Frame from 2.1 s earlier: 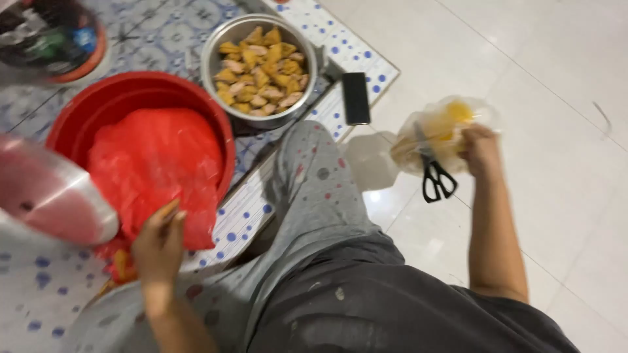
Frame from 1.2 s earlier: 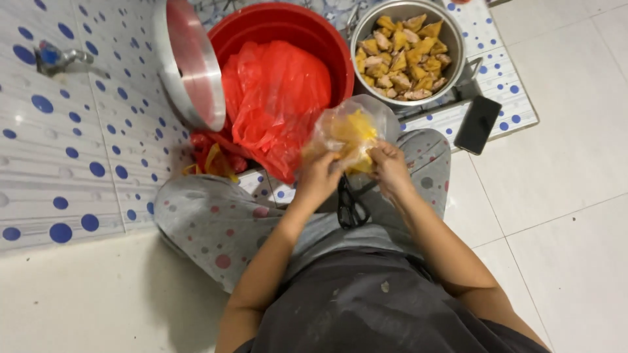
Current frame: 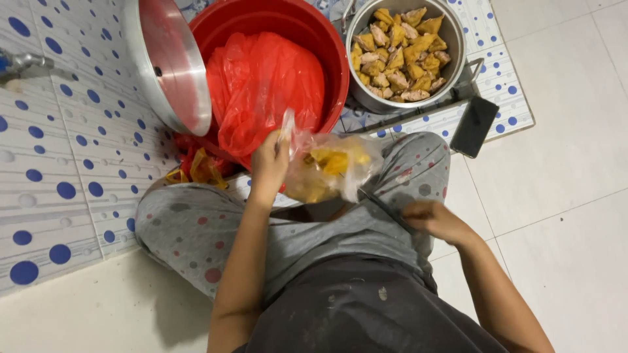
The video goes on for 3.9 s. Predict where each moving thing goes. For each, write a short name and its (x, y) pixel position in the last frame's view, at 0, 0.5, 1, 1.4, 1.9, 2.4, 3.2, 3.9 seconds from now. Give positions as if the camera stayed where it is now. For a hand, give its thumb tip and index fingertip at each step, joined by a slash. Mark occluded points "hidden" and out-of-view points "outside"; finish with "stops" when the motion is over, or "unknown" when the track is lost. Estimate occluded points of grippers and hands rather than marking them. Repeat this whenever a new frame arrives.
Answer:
clear plastic bag with yellow bag of tofu inside: (332, 167) (361, 173) (342, 177) (336, 184) (336, 184) (336, 184) (336, 184) (331, 176)
black-handled scissors: (387, 209) (429, 222) (371, 203) (365, 215) (378, 196) (390, 196) (377, 192) (377, 166)
left hand: (288, 140)/(288, 133) (352, 173)/(353, 166) (333, 182)/(331, 181) (372, 200)/(388, 190) (400, 189)/(384, 181) (352, 184)/(354, 167) (384, 190)/(374, 169) (328, 185)/(325, 180)
right hand: (408, 223)/(402, 217) (485, 248)/(414, 249) (390, 222)/(366, 232) (392, 220)/(366, 240) (378, 218)/(379, 207) (397, 224)/(383, 224) (374, 215)/(373, 208) (364, 195)/(361, 196)

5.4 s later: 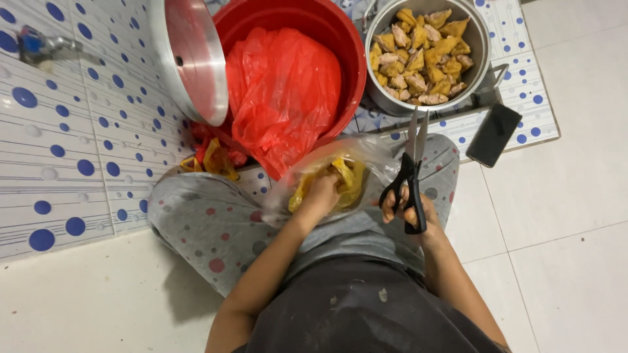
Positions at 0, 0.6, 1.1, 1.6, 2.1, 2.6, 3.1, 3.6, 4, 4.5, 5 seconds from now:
black-handled scissors: (409, 175) (410, 171) (367, 183) (352, 202) (351, 199) (353, 197) (365, 187) (360, 204) (359, 202) (360, 191) (379, 186)
fried tofu triangle: hidden hidden (301, 132) (298, 131) (301, 131) (314, 137) (331, 159) (314, 140) (325, 146) (333, 150) (301, 120)
left hand: (341, 193)/(342, 186) (337, 183)/(327, 180) (306, 139)/(305, 108) (296, 131)/(297, 123) (304, 133)/(303, 123) (316, 141)/(314, 131) (335, 157)/(333, 148) (316, 142)/(314, 134) (324, 148)/(322, 139) (336, 152)/(335, 143) (300, 125)/(298, 125)
right hand: (411, 210)/(390, 202) (413, 207)/(392, 202) (374, 216)/(366, 216) (370, 236)/(358, 237) (365, 227)/(356, 233) (356, 222)/(359, 231) (379, 210)/(360, 221) (368, 233)/(364, 239) (368, 229)/(361, 236) (366, 215)/(361, 228) (391, 213)/(368, 223)

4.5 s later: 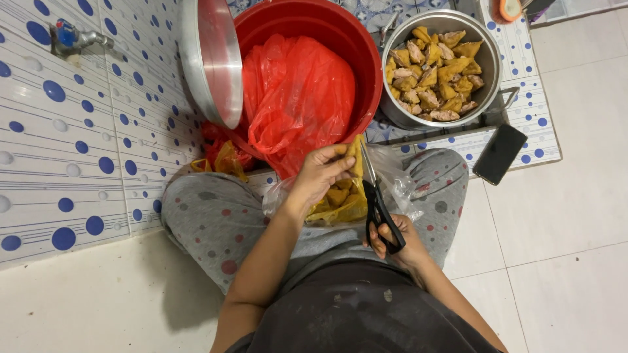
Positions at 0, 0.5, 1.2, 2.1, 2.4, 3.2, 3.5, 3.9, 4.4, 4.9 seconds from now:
black-handled scissors: (375, 198) (395, 195) (390, 193) (363, 214) (359, 215) (360, 206) (367, 208) (367, 199) (376, 204) (389, 189)
fried tofu triangle: (354, 157) (314, 126) (323, 103) stops
fried tofu triangle: hidden hidden hidden (319, 142) (319, 142) (329, 141) (337, 147) (347, 156) (289, 112) (300, 110)
left hand: (353, 159)/(352, 150) (311, 130)/(309, 129) (344, 194)/(341, 189) (309, 143)/(314, 124) (311, 143)/(314, 124) (323, 146)/(321, 129) (328, 152)/(329, 137) (342, 160)/(343, 146) (287, 112)/(286, 105) (342, 193)/(347, 194)
right hand: (381, 222)/(373, 235) (408, 221)/(382, 230) (401, 220)/(377, 224) (379, 250)/(363, 250) (374, 248)/(366, 252) (364, 233)/(368, 241) (369, 233)/(367, 240) (367, 226)/(366, 233) (384, 231)/(369, 236) (396, 218)/(373, 219)

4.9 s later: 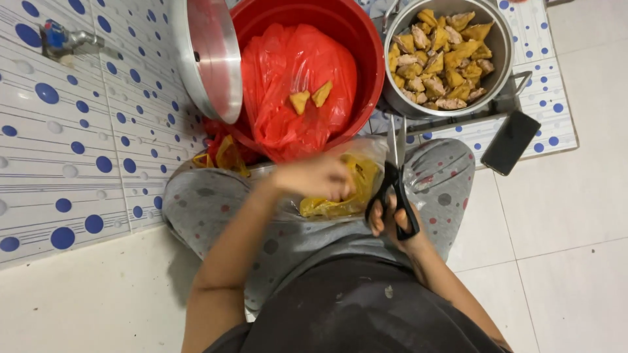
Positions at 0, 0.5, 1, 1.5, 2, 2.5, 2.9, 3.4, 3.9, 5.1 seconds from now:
clear plastic bag with yellow bag of tofu inside: (343, 183) (354, 178) (354, 176) (354, 186) stops
black-handled scissors: (394, 179) (414, 166) (416, 171) (395, 207) (387, 218) (377, 225) (374, 222) (371, 215) (379, 217) (380, 207)
fried tofu triangle: hidden hidden hidden (312, 166) (321, 154) (315, 150) (320, 144) (328, 148) (342, 157) (310, 107)
left hand: (346, 183)/(352, 184) (344, 155)/(351, 148) (362, 179)/(354, 171) (317, 180)/(314, 149) (326, 167)/(314, 129) (308, 148)/(310, 118) (313, 145)/(315, 118) (332, 162)/(327, 127) (341, 170)/(339, 137) (312, 117)/(309, 97)
right hand: (402, 209)/(378, 210) (396, 191)/(388, 191) (416, 200)/(392, 203) (405, 248)/(391, 242) (409, 272)/(393, 256) (401, 269)/(386, 262) (399, 263)/(382, 260) (386, 254)/(375, 253) (396, 252)/(378, 251) (394, 234)/(382, 241)

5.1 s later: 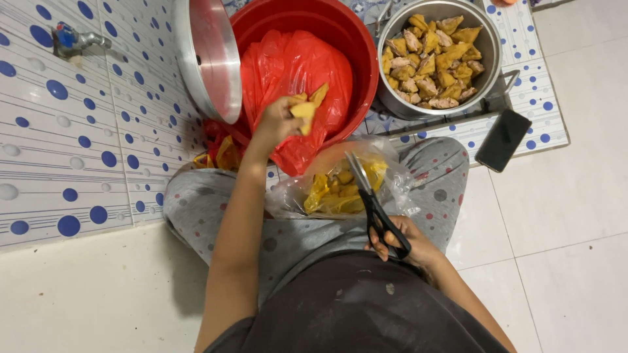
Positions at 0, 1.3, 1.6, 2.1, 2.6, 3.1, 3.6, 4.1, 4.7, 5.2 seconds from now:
black-handled scissors: (373, 206) (410, 187) (392, 198) (368, 225) (367, 220) (368, 218) (369, 215) (373, 220) (373, 214) (379, 213)
fried tofu triangle: (305, 115) (298, 103) stops
fried tofu triangle: hidden hidden (330, 180) (308, 160) (318, 161) (327, 158) (326, 159) (328, 164) (341, 171) (295, 131)
left hand: (307, 123)/(304, 105) (353, 186)/(340, 176) (329, 186)/(330, 171) (308, 160)/(308, 141) (322, 160)/(320, 139) (332, 165)/(329, 142) (330, 161)/(325, 142) (328, 164)/(326, 146) (340, 175)/(340, 160) (294, 131)/(297, 124)
right hand: (387, 230)/(376, 239) (422, 219)/(396, 226) (406, 237)/(388, 236) (387, 268)/(373, 260) (386, 257)/(375, 257) (385, 253)/(374, 253) (387, 249)/(376, 255) (383, 254)/(376, 253) (379, 244)/(377, 247) (390, 239)/(378, 247)

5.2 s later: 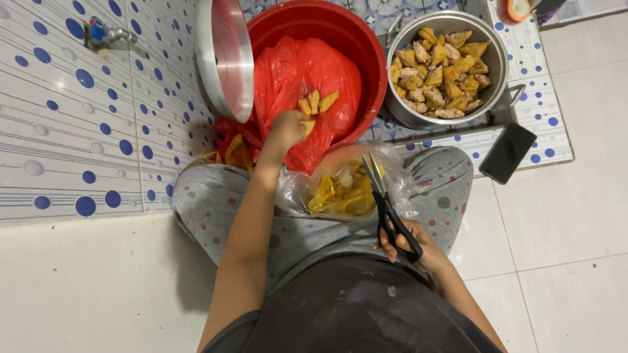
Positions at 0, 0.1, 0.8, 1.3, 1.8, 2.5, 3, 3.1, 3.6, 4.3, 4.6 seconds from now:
black-handled scissors: (386, 208) (385, 208) (402, 164) (408, 172) (394, 196) (371, 219) (370, 216) (370, 215) (376, 210) stops
fried tofu triangle: (306, 127) (311, 127) (311, 109) stops
fried tofu triangle: hidden hidden hidden hidden (331, 178) (330, 152) (330, 149) (332, 148) (349, 156) (342, 167) (310, 129)
left hand: (305, 128)/(307, 122) (307, 123)/(308, 118) (357, 173)/(356, 163) (358, 177)/(353, 168) (326, 175)/(331, 154) (326, 154)/(324, 133) (329, 156)/(325, 136) (332, 159)/(328, 139) (346, 167)/(345, 148) (341, 171)/(346, 152) (304, 132)/(309, 120)
right hand: (396, 233)/(383, 241) (395, 235)/(383, 242) (400, 195)/(384, 198) (404, 200)/(386, 203) (406, 231)/(391, 231) (389, 256)/(378, 257) (378, 255)/(379, 253) (381, 254)/(379, 253) (381, 241)/(376, 245) (383, 231)/(382, 242) (379, 231)/(376, 243)

